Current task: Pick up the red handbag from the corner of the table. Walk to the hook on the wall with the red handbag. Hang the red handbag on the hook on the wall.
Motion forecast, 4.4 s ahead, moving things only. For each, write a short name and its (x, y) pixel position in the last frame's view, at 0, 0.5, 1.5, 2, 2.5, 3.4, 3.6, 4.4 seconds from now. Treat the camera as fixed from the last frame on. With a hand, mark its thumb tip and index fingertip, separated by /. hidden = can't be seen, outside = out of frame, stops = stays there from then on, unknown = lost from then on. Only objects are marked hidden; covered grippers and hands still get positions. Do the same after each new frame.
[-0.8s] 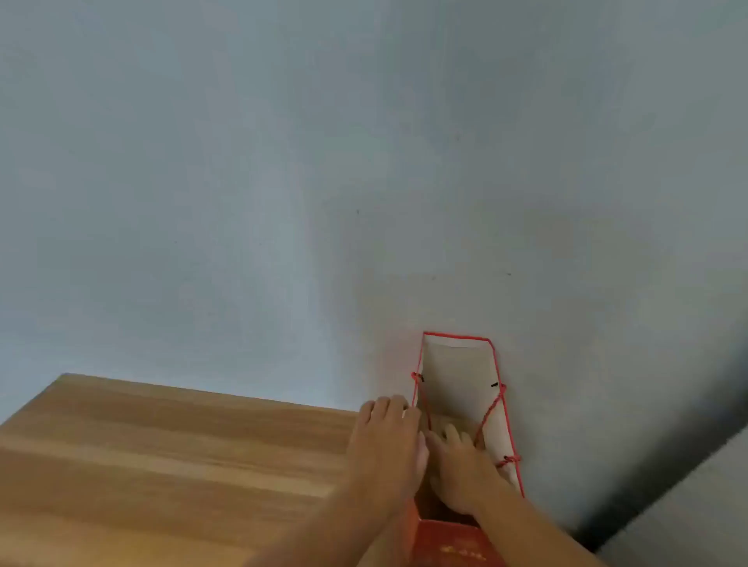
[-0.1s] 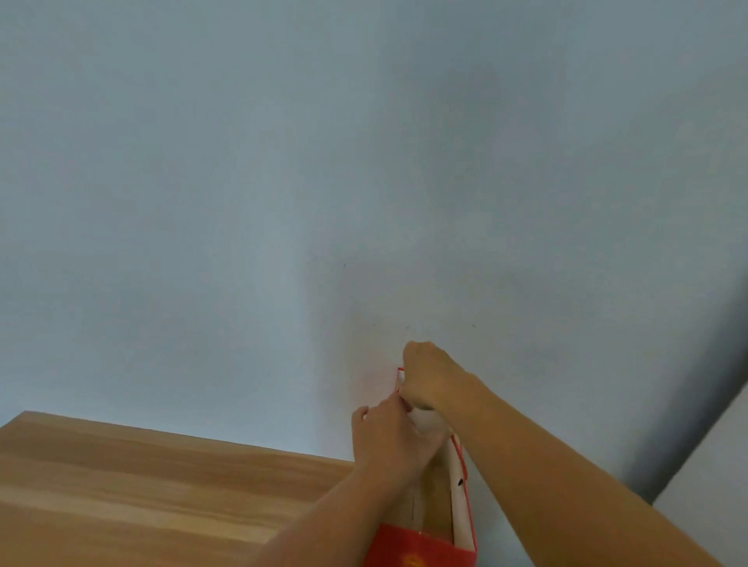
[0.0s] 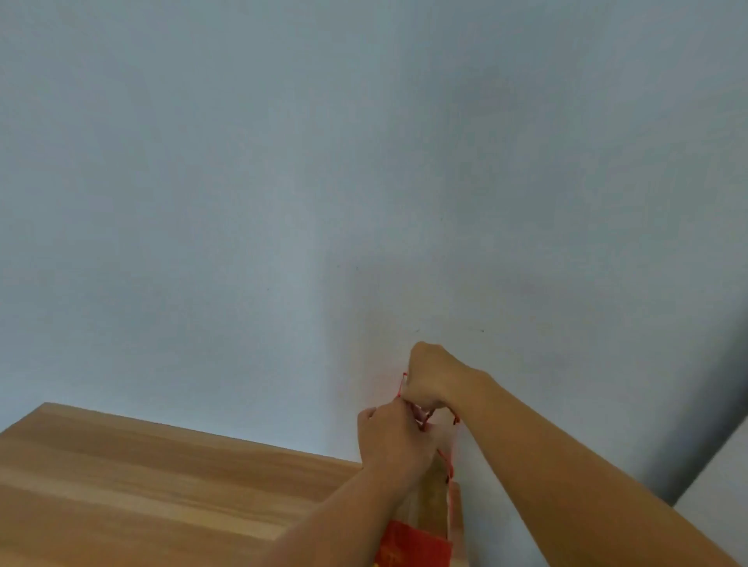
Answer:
red paper gift bag: (421, 509) outside hidden hidden hidden outside outside outside
left hand: (434, 418)/(425, 430) (195, 463)/(204, 464) unknown
right hand: (416, 392)/(418, 394) (246, 464)/(261, 461) unknown

